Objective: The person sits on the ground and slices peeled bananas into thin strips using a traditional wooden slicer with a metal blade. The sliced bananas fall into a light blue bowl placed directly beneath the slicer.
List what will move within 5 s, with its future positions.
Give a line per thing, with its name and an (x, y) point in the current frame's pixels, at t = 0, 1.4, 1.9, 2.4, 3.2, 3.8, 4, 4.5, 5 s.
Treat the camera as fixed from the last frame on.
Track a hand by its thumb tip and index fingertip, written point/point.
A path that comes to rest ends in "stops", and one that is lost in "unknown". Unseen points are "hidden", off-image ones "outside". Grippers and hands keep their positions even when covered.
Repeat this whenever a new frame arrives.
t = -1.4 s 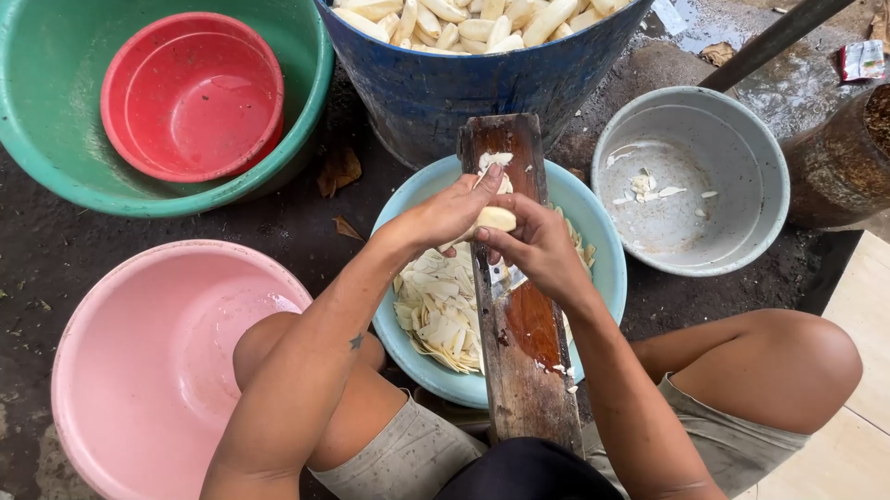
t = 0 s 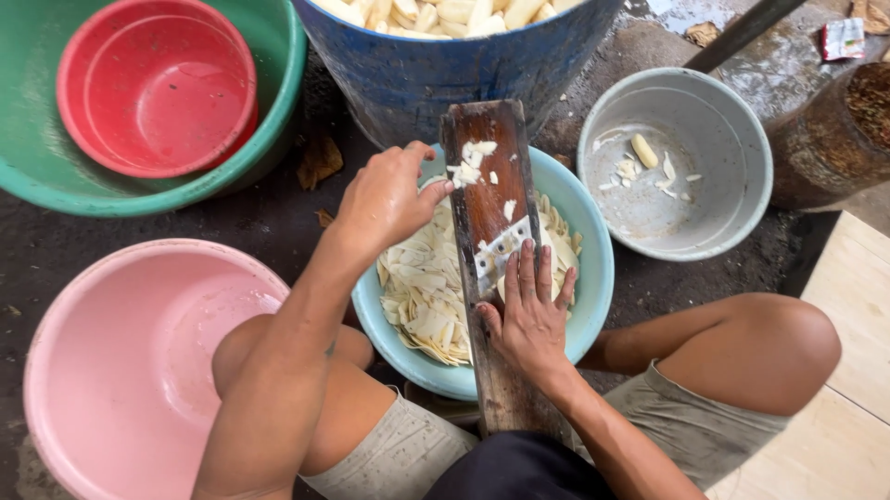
peeled banana: (523, 283) hidden hidden hidden (519, 280) (485, 212) (519, 294) (502, 251) (493, 225)
handful of peeled bananas: hidden hidden hidden hidden (467, 48) (418, 137) (413, 147) (422, 145) (424, 155)
left hand: (445, 187)/(434, 160) outside/(426, 15) (468, 13)/(455, 24) (453, 58)/(450, 45) (503, 69)/(494, 36) (450, 155)/(445, 128) (445, 165)/(440, 136) (454, 164)/(449, 133) (456, 177)/(456, 141)

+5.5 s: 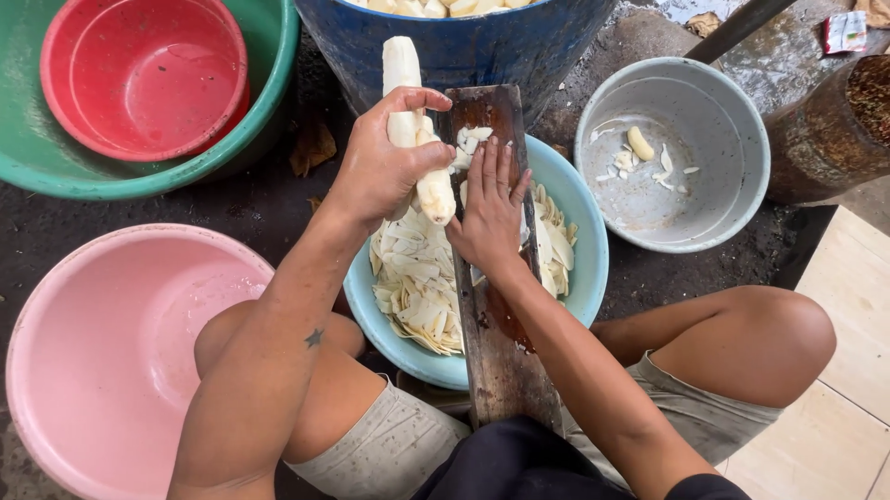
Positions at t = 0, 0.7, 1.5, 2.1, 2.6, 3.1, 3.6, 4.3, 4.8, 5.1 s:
peeled banana: (484, 197) (491, 220) (514, 269) (516, 269) (519, 270) hidden hidden hidden hidden hidden
handful of peeled bananas: (416, 131) (410, 125) (405, 125) (408, 125) (408, 123) (411, 122) (442, 139) (420, 137) (413, 137) (414, 139)
left hand: (447, 152)/(449, 111) (444, 147)/(445, 105) (442, 148)/(442, 105) (444, 148)/(445, 107) (449, 149)/(445, 98) (452, 146)/(446, 97) (480, 160)/(475, 116) (468, 136)/(459, 110) (462, 139)/(456, 117) (460, 136)/(457, 121)
right hand: (446, 211)/(483, 151) (448, 229)/(491, 173) (464, 278)/(508, 219) (465, 279)/(508, 220) (466, 281)/(508, 226) (459, 268)/(499, 205) (459, 227)/(493, 150) (497, 262)/(503, 222) (492, 294)/(537, 239) (479, 291)/(521, 237)

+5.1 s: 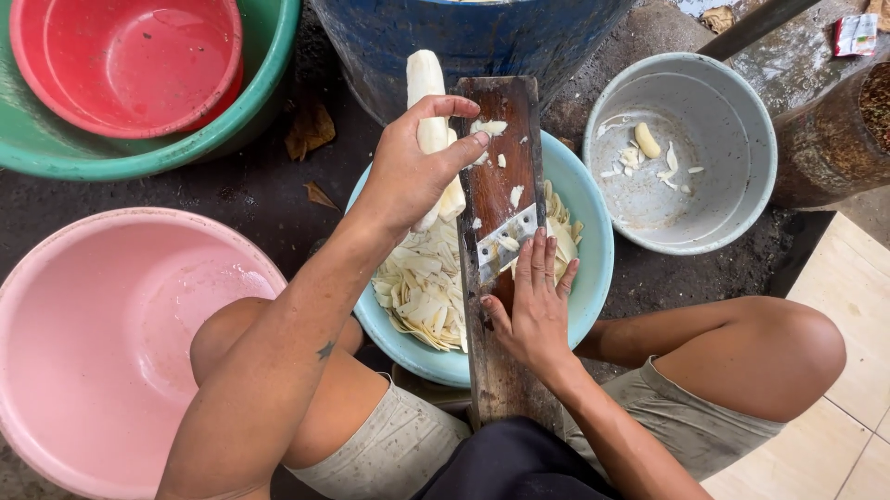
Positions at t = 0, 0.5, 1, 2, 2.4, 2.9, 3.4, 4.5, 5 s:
handful of peeled bananas: (432, 137) (438, 138) (433, 135) (425, 132) (428, 130) (423, 123) (418, 118) (434, 130) (476, 133)
peeled banana: (533, 283) (503, 205) (516, 244) (526, 281) (495, 209) (497, 198) (499, 213) hidden hidden
left hand: (484, 137)/(480, 119) (490, 135)/(482, 117) (484, 129)/(478, 109) (477, 123)/(471, 105) (481, 122)/(474, 105) (473, 115)/(468, 97) (472, 116)/(466, 97) (473, 140)/(481, 96) (497, 171)/(526, 109)
right hand: (487, 294)/(533, 240) (458, 218)/(507, 162) (467, 254)/(514, 199) (478, 286)/(520, 230) (453, 217)/(498, 163) (443, 206)/(492, 150) (451, 223)/(499, 166) (468, 221)/(505, 166) (513, 155)/(489, 128)

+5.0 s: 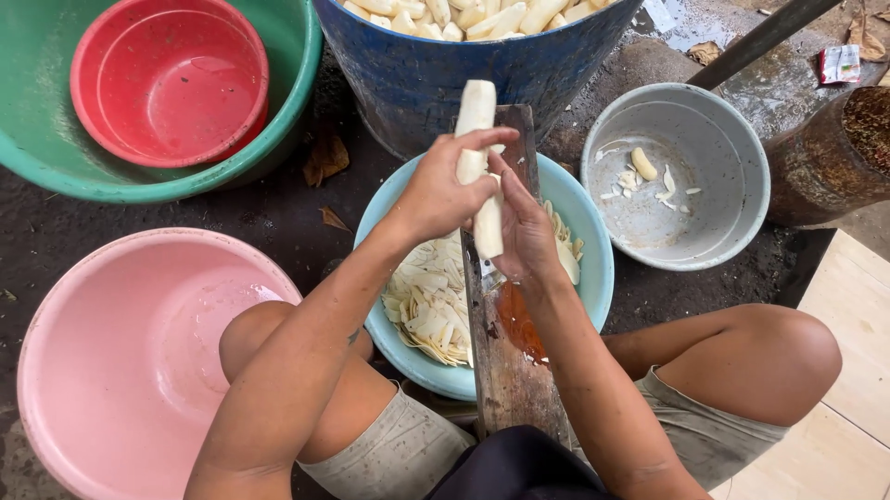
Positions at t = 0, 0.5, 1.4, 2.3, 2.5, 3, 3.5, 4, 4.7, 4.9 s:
handful of peeled bananas: (474, 150) (435, 138) (412, 134) (420, 132) (426, 136) (420, 132) (420, 132) (425, 133) stops
peeled banana: (488, 222) (524, 300) (509, 249) (515, 276) (514, 269) (526, 292) (522, 283) (510, 251) (530, 292) hidden
left hand: (493, 181)/(518, 128) (464, 143)/(479, 102) (444, 140)/(453, 91) (448, 145)/(462, 90) (454, 148)/(468, 93) (448, 146)/(461, 92) (446, 145)/(462, 92) (450, 146)/(465, 94) (451, 148)/(467, 95) (457, 154)/(472, 98)
right hand: (510, 170)/(489, 149) (501, 296)/(520, 263) (462, 243)/(508, 194) (472, 278)/(517, 229) (472, 267)/(516, 220) (482, 295)/(527, 246) (477, 281)/(522, 231) (464, 253)/(508, 202) (483, 293)/(522, 241) (470, 267)/(514, 214)

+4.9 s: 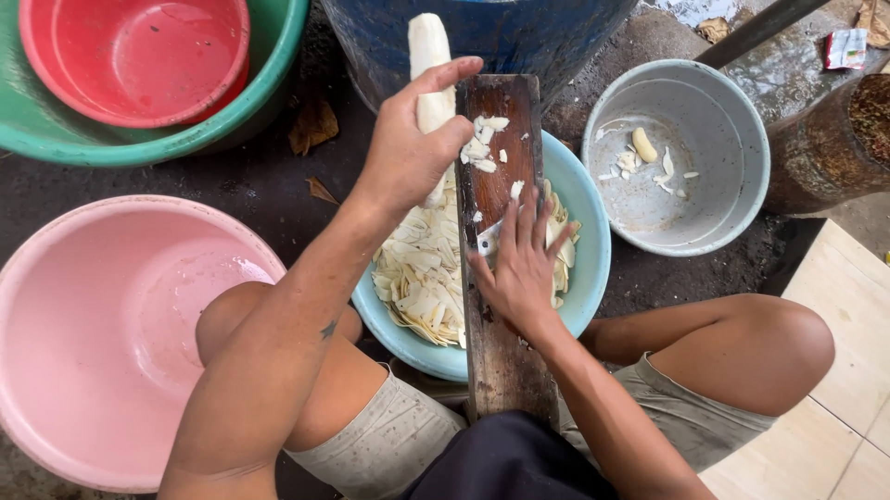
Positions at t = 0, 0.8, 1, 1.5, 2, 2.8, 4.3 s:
handful of peeled bananas: (434, 107) (436, 99) (432, 102) (432, 104) (437, 111) (460, 161) (420, 78)
peeled banana: hidden hidden hidden hidden hidden (550, 150) (506, 216)
left hand: (465, 128)/(485, 65) (462, 119)/(483, 59) (461, 120)/(482, 62) (462, 125)/(483, 62) (464, 131)/(488, 80) (488, 189)/(503, 176) (439, 74)/(436, 41)
right hand: (469, 250)/(518, 196) (451, 215)/(489, 157) (446, 201)/(479, 144) (466, 237)/(498, 177) (476, 266)/(502, 203) (580, 112)/(557, 80) (459, 230)/(503, 175)

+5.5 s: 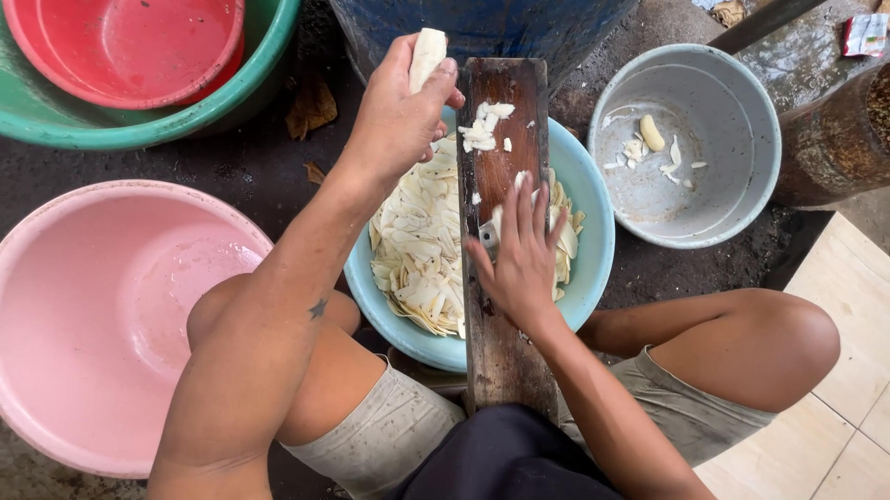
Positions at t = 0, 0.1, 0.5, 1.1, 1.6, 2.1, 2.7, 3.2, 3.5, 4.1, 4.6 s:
peeled banana: (515, 225) (524, 271) (499, 194) (505, 202) (501, 176) (504, 187) (507, 185) (514, 216) (520, 232) (525, 245) (507, 208)
left hand: (447, 66)/(444, 42) (444, 66)/(440, 41) (450, 64)/(448, 43) (449, 63)/(447, 43) (454, 64)/(450, 44) (461, 70)/(459, 53) (456, 69)/(453, 52) (450, 63)/(446, 48) (442, 56)/(436, 57) (441, 53)/(444, 57) (446, 52)/(447, 58)
right hand: (466, 240)/(514, 185) (474, 279)/(523, 223) (453, 202)/(505, 147) (457, 210)/(508, 156) (451, 185)/(501, 132) (456, 200)/(507, 145) (462, 193)/(510, 140) (465, 226)/(516, 171) (469, 245)/(517, 187) (476, 258)/(519, 201) (456, 219)/(502, 160)

